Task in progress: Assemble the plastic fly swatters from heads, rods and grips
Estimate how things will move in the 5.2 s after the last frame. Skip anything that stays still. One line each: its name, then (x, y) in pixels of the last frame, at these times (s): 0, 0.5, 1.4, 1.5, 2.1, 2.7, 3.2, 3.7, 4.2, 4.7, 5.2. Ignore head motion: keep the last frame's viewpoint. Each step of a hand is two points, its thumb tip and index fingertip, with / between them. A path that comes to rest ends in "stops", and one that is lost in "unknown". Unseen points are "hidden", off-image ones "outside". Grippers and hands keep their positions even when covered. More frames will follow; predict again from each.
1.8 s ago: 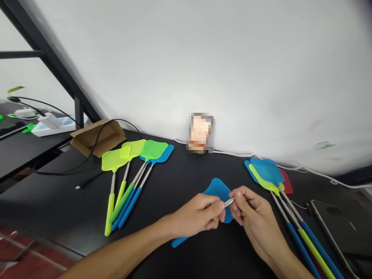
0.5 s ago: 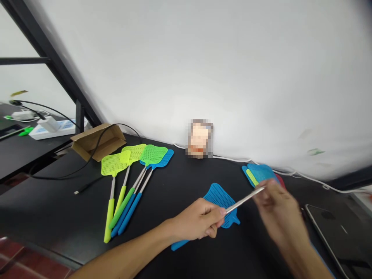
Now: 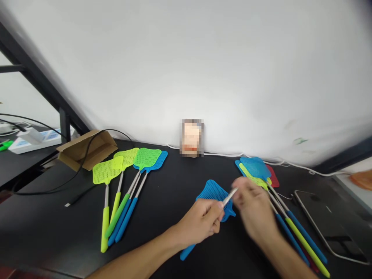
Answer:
blue swatter head: (215, 197) (215, 197) (243, 169) (242, 167) (238, 169) (237, 169) (234, 178) (238, 175) (243, 182) (196, 148) (261, 167)
telescopic metal rod with blue grip: (208, 225) (192, 206) (193, 219) (194, 220) (196, 221) (195, 222) (192, 224) (193, 233) (193, 229) (204, 215) (296, 223)
left hand: (224, 202)/(217, 223) (202, 176)/(208, 183) (214, 189)/(216, 184) (215, 190)/(221, 196) (218, 195)/(222, 209) (218, 194)/(222, 209) (220, 199)/(219, 210) (217, 200)/(219, 219) (222, 204)/(221, 218) (207, 184)/(208, 190) (222, 204)/(223, 211)
right hand: (241, 179)/(242, 188) (221, 187)/(223, 179) (248, 174)/(245, 179) (246, 175)/(242, 178) (241, 178)/(238, 181) (240, 179)/(237, 182) (234, 185)/(232, 195) (233, 185)/(230, 194) (233, 193)/(238, 209) (204, 218)/(202, 219) (288, 219)/(292, 215)

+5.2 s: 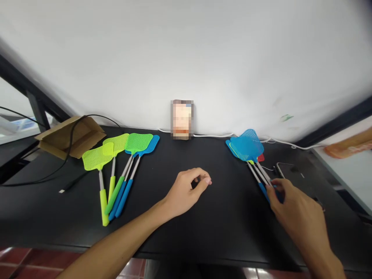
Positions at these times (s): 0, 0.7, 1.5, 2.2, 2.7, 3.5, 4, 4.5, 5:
green swatter head: (138, 143) (138, 143) (147, 126) (160, 127) (101, 109) (215, 145) (225, 157) (249, 178) (212, 151)
telescopic metal rod: (124, 174) (150, 168) (184, 162) (191, 162) (153, 144) (187, 189) (192, 202) (191, 211) (182, 194)
green grip: (115, 195) (156, 187) (199, 178) (208, 181) (215, 166) (216, 164) stops
left hand: (209, 178)/(211, 184) (127, 171)/(122, 175) (191, 161)/(189, 164) (194, 160)/(194, 162) (154, 137)/(152, 134) (199, 166)/(203, 174) (211, 183)/(207, 196) (218, 202)/(209, 216) (203, 172)/(207, 183)
right hand: (266, 186)/(269, 183) (215, 162)/(214, 164) (203, 178)/(195, 174) (206, 173)/(200, 185) (213, 169)/(212, 168) (219, 163)/(214, 166) (222, 162)/(220, 172) (236, 160)/(232, 181) (226, 158)/(217, 160)

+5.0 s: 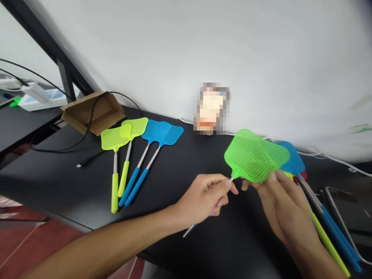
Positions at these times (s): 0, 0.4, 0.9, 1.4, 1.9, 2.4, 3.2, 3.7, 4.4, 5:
green swatter head: (255, 157) (290, 148) (227, 178) stops
telescopic metal rod: (208, 208) (205, 205) (193, 186) (192, 183) (203, 185) (203, 177) (204, 155) (209, 157) (220, 167) (216, 175)
green grip: (260, 173) (260, 173) (258, 174) (258, 177) (254, 185) (254, 179) (262, 199) (260, 200) (256, 199) (237, 225)
left hand: (234, 181)/(236, 195) (229, 177)/(230, 191) (206, 164)/(200, 169) (202, 170)/(196, 174) (207, 172)/(197, 174) (208, 165)/(201, 173) (199, 143)/(195, 152) (205, 146)/(202, 154) (218, 156)/(217, 166) (221, 160)/(220, 177)
right hand: (272, 170)/(254, 169) (289, 160)/(286, 167) (240, 175)/(252, 183) (249, 173)/(259, 178) (242, 177)/(259, 187) (248, 177)/(257, 184) (248, 189)/(248, 185) (246, 191)/(246, 187) (240, 190)/(240, 185) (240, 188)/(231, 187)

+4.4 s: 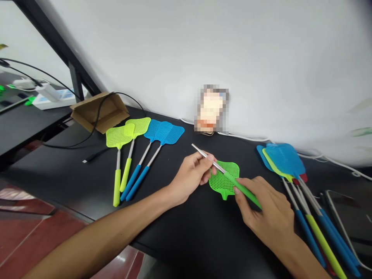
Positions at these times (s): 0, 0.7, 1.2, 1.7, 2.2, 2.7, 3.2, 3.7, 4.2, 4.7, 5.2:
green swatter head: (224, 178) (224, 178) (224, 178) (224, 178) (224, 178) (224, 178) (222, 175) (234, 177) (268, 151) (265, 153) (263, 156)
telescopic metal rod: (218, 166) (214, 173) (221, 197) (282, 195) (244, 192) (215, 200) (201, 171) (209, 183) (213, 185) (217, 192) (217, 195)
green grip: (248, 195) (227, 217) (190, 216) (185, 224) (185, 222) (188, 220) (194, 204) (198, 213) (201, 211) (199, 213) (197, 213)
left hand: (216, 155)/(215, 165) (218, 159)/(217, 176) (239, 188)/(225, 208) (248, 207)/(225, 221) (242, 191)/(222, 208) (238, 185)/(223, 204) (210, 153)/(214, 161) (223, 166)/(226, 168) (230, 169)/(235, 169) (237, 178)/(242, 175) (236, 180)/(244, 179)
right hand: (237, 189)/(237, 183) (236, 187)/(228, 186) (247, 182)/(240, 186) (348, 163)/(359, 175) (280, 168)/(279, 178) (247, 176)/(241, 178) (216, 177)/(234, 167) (234, 186)/(246, 176) (268, 163)/(265, 165) (262, 167)/(256, 172) (258, 169)/(255, 179)

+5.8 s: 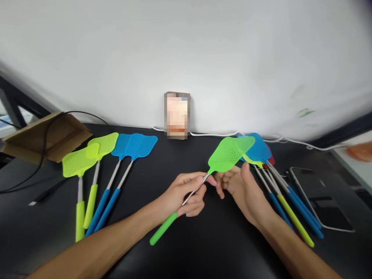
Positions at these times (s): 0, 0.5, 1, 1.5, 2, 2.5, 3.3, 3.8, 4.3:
green swatter head: (230, 153) (235, 160) (212, 143) (255, 146) (261, 152) stops
telescopic metal rod: (189, 197) (192, 203) (191, 194) (285, 200) (288, 193) stops
green grip: (164, 229) (168, 231) (180, 228) (309, 244) (310, 236) (311, 228) stops
blue swatter head: (141, 146) (141, 146) (141, 146) (141, 146) (141, 146) (120, 121) (141, 136) (127, 134) (128, 131)
telescopic metal rod: (121, 184) (121, 184) (121, 184) (121, 184) (114, 182) (105, 179) (188, 173) (186, 170) (185, 171)
blue grip: (106, 212) (106, 212) (106, 212) (106, 212) (101, 220) (94, 231) (210, 194) (208, 188) (208, 188)
left hand: (206, 177)/(217, 188) (212, 182)/(220, 191) (202, 171)/(205, 179) (212, 185)/(219, 198) (131, 175)/(130, 174) (107, 178)/(113, 188) (195, 176)/(199, 180) (196, 175)/(196, 173) (196, 173)/(194, 172)
right hand: (237, 164)/(218, 176) (228, 170)/(231, 177) (210, 181)/(207, 186) (282, 221)/(278, 204) (292, 192)/(290, 183) (207, 188)/(201, 189) (209, 181)/(205, 200) (209, 187)/(199, 196) (210, 192)/(197, 191)

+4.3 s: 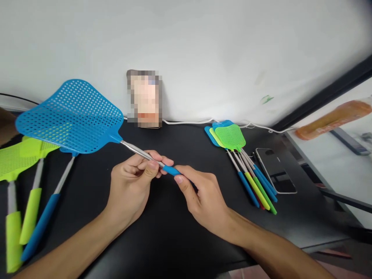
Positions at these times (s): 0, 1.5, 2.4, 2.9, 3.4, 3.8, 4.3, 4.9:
blue swatter head: (73, 118) (60, 104) (190, 132) (188, 141) (198, 153) (198, 147) (195, 147) (188, 152)
telescopic metal rod: (151, 160) (146, 157) (152, 192) (148, 203) (153, 223) (153, 216) (149, 190) (138, 190)
blue grip: (179, 175) (186, 188) (194, 174) (194, 174) (194, 174) (194, 174) (194, 174) (189, 176)
left hand: (162, 160)/(161, 160) (142, 148)/(142, 150) (166, 166)/(173, 167) (168, 169)/(171, 181) (177, 181)/(173, 198) (177, 180)/(175, 196) (158, 155)/(160, 165) (154, 164)/(145, 172)
right hand: (178, 179)/(167, 180) (175, 184)/(168, 185) (193, 162)/(189, 158) (192, 163)/(188, 171) (185, 165)/(190, 179) (194, 162)/(193, 174) (205, 148)/(208, 143) (191, 172)/(197, 171)

